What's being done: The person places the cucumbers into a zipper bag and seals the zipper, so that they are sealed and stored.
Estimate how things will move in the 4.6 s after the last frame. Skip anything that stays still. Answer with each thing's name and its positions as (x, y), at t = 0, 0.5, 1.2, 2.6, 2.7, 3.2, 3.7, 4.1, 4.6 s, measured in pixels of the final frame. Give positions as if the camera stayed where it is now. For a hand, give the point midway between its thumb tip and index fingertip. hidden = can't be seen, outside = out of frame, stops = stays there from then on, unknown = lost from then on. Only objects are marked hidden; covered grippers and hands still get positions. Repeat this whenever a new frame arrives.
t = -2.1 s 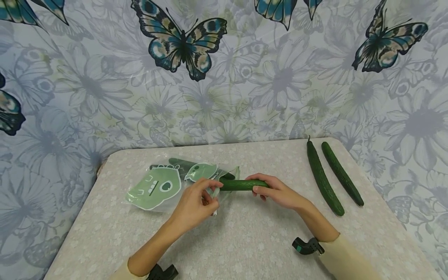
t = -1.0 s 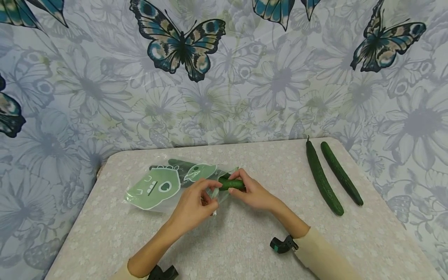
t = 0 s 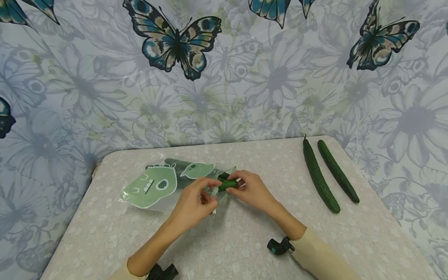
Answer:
green cucumber: (197, 180) (189, 183) (186, 182) stops
long green cucumber with stem: (316, 177) (316, 177) (316, 177) (316, 177) (316, 177) (316, 177) (318, 175) (329, 171) (330, 168)
right hand: (222, 185) (211, 191) (211, 187) (278, 189) (289, 190) (318, 190) (320, 191) (331, 182) (332, 181)

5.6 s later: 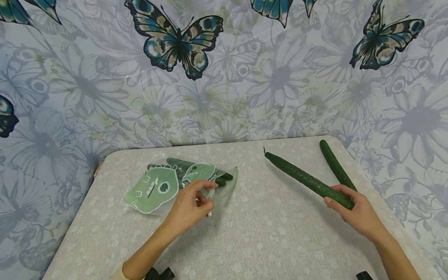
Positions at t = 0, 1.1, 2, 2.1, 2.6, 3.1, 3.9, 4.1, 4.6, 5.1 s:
long green cucumber with stem: (308, 181) (284, 199) (256, 194) (251, 195) (235, 194) (217, 193) (196, 189) (195, 191) (202, 197) (197, 191)
right hand: (321, 193) (302, 210) (276, 202) (272, 202) (256, 201) (237, 198) (218, 191) (218, 193) (228, 198) (220, 190)

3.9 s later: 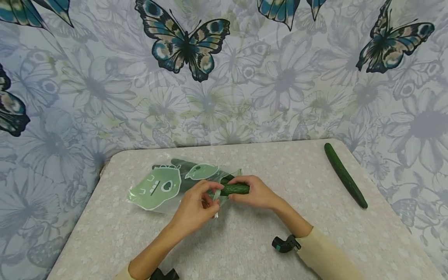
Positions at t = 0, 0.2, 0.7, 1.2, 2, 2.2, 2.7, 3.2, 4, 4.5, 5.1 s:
long green cucumber with stem: (201, 189) (200, 191) (207, 197) (201, 192) (188, 187) (188, 188) (184, 190) stops
right hand: (223, 192) (222, 194) (232, 199) (224, 191) (214, 193) (211, 192) (220, 190) (248, 189) (316, 180) (339, 181) (350, 186)

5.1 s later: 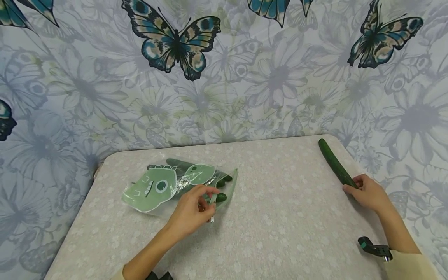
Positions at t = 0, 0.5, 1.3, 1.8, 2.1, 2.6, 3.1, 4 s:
green cucumber: (339, 170) (345, 166) (328, 167) (313, 173) (302, 176) (287, 184) (272, 189) (243, 186)
right hand: (345, 182) (349, 173) (336, 176) (325, 183) (315, 187) (304, 192) (290, 195) (261, 189)

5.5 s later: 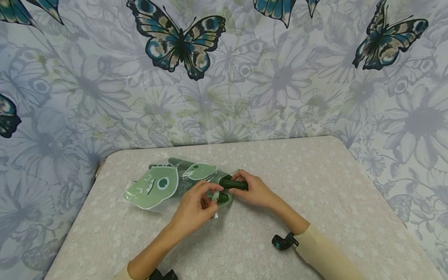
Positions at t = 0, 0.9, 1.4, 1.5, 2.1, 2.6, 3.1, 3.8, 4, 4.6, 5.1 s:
green cucumber: (209, 180) (209, 178) (195, 180) (194, 179) (189, 180) (188, 182) (188, 182) hidden hidden hidden hidden
left hand: (214, 196) (214, 196) (214, 195) (213, 195) (213, 195) (215, 196) (216, 198) (215, 201) (212, 204) (200, 220) (200, 235)
right hand: (225, 185) (227, 186) (220, 186) (218, 185) (216, 185) (222, 187) (232, 193) (243, 197) (244, 200) (239, 210) (218, 226)

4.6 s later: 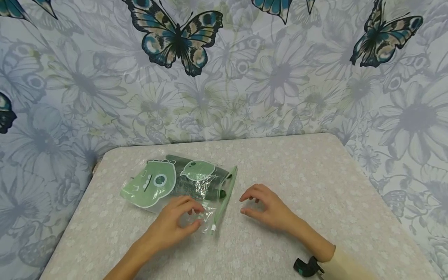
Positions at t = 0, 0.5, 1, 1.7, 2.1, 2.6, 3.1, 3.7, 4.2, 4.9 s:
left hand: (198, 217) (197, 232) (196, 228) (195, 228) (194, 227) (192, 225) (192, 221) (194, 218) (200, 210) (201, 205)
right hand: (236, 207) (216, 222) (208, 226) (208, 222) (215, 210) (220, 201) (221, 196) (223, 190) (221, 188) (224, 183)

